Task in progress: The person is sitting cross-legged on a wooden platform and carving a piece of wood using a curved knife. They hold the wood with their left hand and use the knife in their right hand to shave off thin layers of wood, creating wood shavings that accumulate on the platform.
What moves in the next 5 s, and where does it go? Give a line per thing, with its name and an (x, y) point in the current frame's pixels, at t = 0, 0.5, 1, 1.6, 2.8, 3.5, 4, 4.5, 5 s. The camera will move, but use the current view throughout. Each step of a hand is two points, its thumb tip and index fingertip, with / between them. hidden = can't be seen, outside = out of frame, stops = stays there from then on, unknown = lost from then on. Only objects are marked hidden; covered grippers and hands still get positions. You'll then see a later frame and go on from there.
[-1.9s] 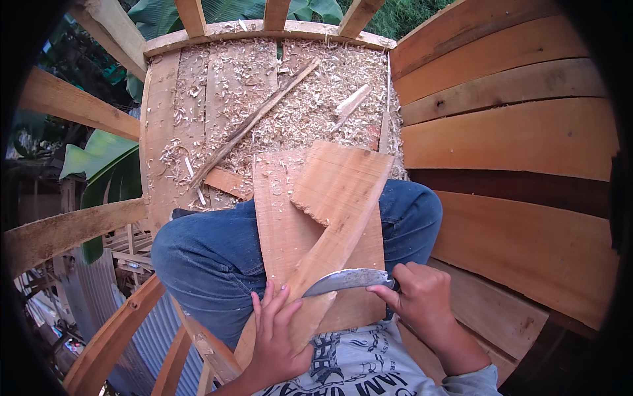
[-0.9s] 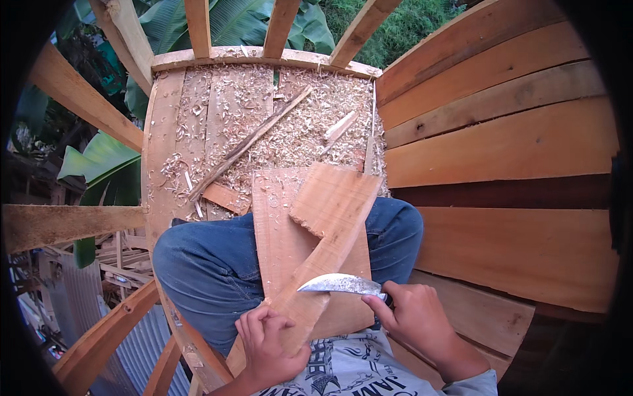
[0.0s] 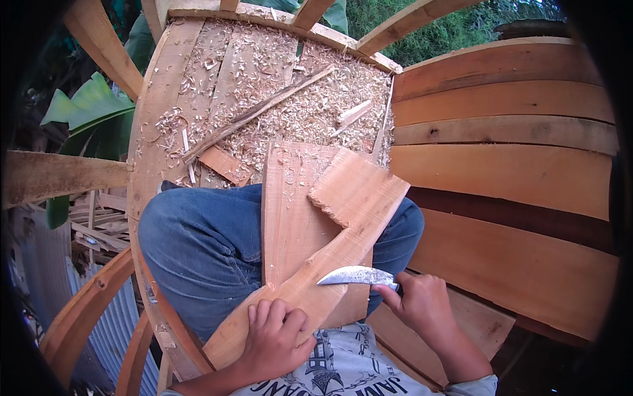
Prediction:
curved knife: (366, 275) (427, 224) (368, 258) (403, 232) (400, 209) (390, 199) (395, 198) (370, 210) (308, 192)
carved wood piece with wide end: (318, 272) (321, 269) (316, 267) (314, 257) (301, 253) (261, 240) (251, 231) (260, 233) (268, 235)
left hand: (305, 337)/(299, 329) (305, 335)/(299, 326) (306, 332)/(299, 322) (298, 326)/(289, 318) (290, 327)/(281, 319) (252, 316)/(240, 281) (252, 299)/(227, 278) (257, 296)/(238, 281) (260, 296)/(245, 281)
right hand: (376, 286)/(405, 291) (428, 243)/(437, 263) (370, 270)/(401, 272) (412, 248)/(416, 260) (407, 220)/(405, 241) (391, 215)/(391, 231) (394, 218)/(397, 233) (376, 226)/(377, 239) (322, 203)/(336, 210)

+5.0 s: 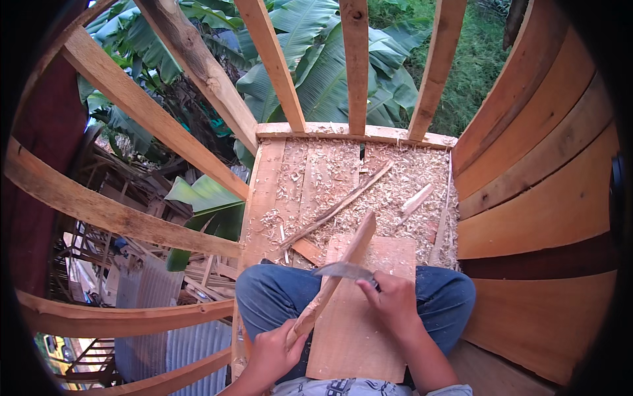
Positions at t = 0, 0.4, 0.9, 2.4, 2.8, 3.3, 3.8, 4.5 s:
curved knife: (353, 271) (343, 286) (366, 261) (373, 231) (368, 234) (354, 268) (375, 231) (335, 280)
left hand: (305, 338)/(299, 326) (310, 341)/(304, 329) (308, 337)/(308, 326) (308, 335)/(308, 322) (307, 337)/(307, 322) (311, 335)/(310, 323) stops
right hand: (361, 279)/(379, 286) (359, 285)/(379, 288) (373, 263)/(387, 270) (370, 249)/(388, 249) (367, 251)/(384, 254) (361, 270)/(378, 268) (378, 243)/(397, 253) (352, 279)/(372, 279)

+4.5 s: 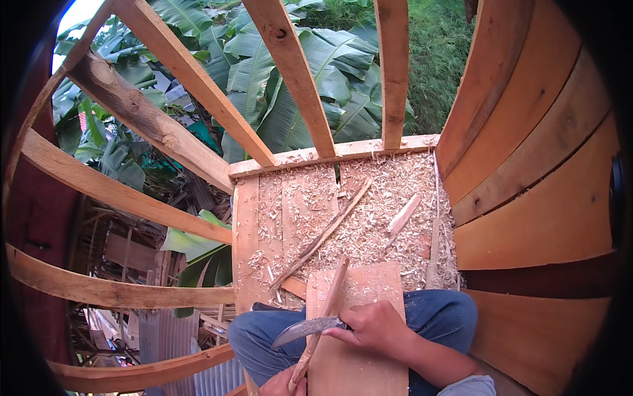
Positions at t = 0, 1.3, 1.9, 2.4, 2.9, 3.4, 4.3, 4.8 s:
curved knife: (316, 326) (357, 287) (334, 315) (374, 266) (392, 240) (353, 296) (371, 263) (378, 257)
carved wood piece with wide end: (313, 342) (322, 336) (321, 339) (320, 338) (322, 339) (325, 336) stops
right hand: (332, 324)/(358, 318) (361, 294)/(379, 295) (342, 316)/(371, 311) (369, 282)/(382, 286) (387, 259)/(398, 268) (358, 298)/(379, 296) (370, 275)/(383, 279) (372, 274)/(383, 277)

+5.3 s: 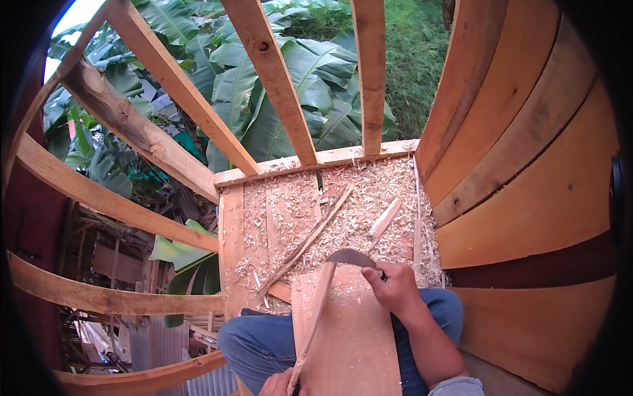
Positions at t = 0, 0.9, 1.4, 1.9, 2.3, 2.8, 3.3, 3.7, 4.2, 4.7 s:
curved knife: (360, 258) (376, 234) (383, 228) (385, 235) (431, 252) (390, 342) (390, 331) (378, 341) (390, 320) (392, 325)
carved wood piece with wide end: (310, 333) (319, 343) (322, 361) (325, 354) (342, 355) (343, 357) (338, 357) stops
left hand: (305, 387)/(298, 369) (309, 395)/(309, 372) outside/(304, 385) outside/(305, 374) outside/(328, 373) outside/(330, 373) outside/(322, 382) outside/(323, 384) outside/(318, 385) outside/(319, 384)
right hand: (357, 273)/(369, 278) (376, 244)/(384, 258) (378, 244)/(378, 254) (382, 253)/(381, 266) (423, 264)/(415, 287) (394, 351)/(409, 354) (391, 344)/(413, 351) (378, 355)/(400, 357) (392, 334)/(408, 340) (390, 342)/(405, 345)

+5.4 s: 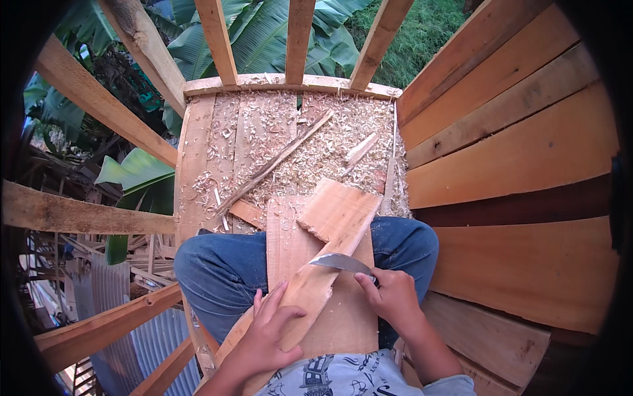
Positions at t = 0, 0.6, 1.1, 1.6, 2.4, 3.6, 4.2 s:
curved knife: (349, 263) (350, 259) (376, 223) (346, 265) (352, 252) (380, 226) (380, 221)
right hand: (354, 277)/(370, 283) (359, 272)/(375, 277) (372, 247)/(384, 256) (361, 267)/(375, 272) (360, 268)/(376, 272) (380, 246)/(389, 259) (380, 241)/(389, 253)

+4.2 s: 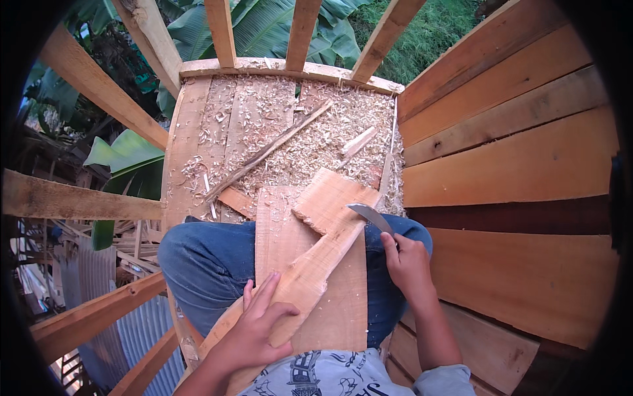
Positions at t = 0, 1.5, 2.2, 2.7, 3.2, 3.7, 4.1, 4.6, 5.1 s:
curved knife: (377, 219) (393, 219) (338, 263) (326, 266) (333, 265) (370, 251) (340, 280) (353, 270) (352, 277)
carved wood piece with wide end: (308, 273) (299, 270) (296, 267) (297, 265) (300, 266) (303, 273) (307, 275) (305, 278) (303, 282)
left hand: (290, 347)/(293, 316) (267, 350)/(272, 302) (260, 335)/(270, 288) (262, 337)/(272, 289) (265, 339)/(273, 293) (279, 348)/(282, 303) (289, 348)/(293, 306) (293, 345)/(295, 304) (286, 347)/(289, 309)
right hand: (376, 240)/(384, 252) (393, 235)/(388, 261) (343, 275)/(351, 280) (332, 278)/(356, 285) (343, 274)/(362, 281) (367, 267)/(381, 278) (347, 290)/(371, 291) (355, 280)/(383, 283) (359, 285)/(381, 289)

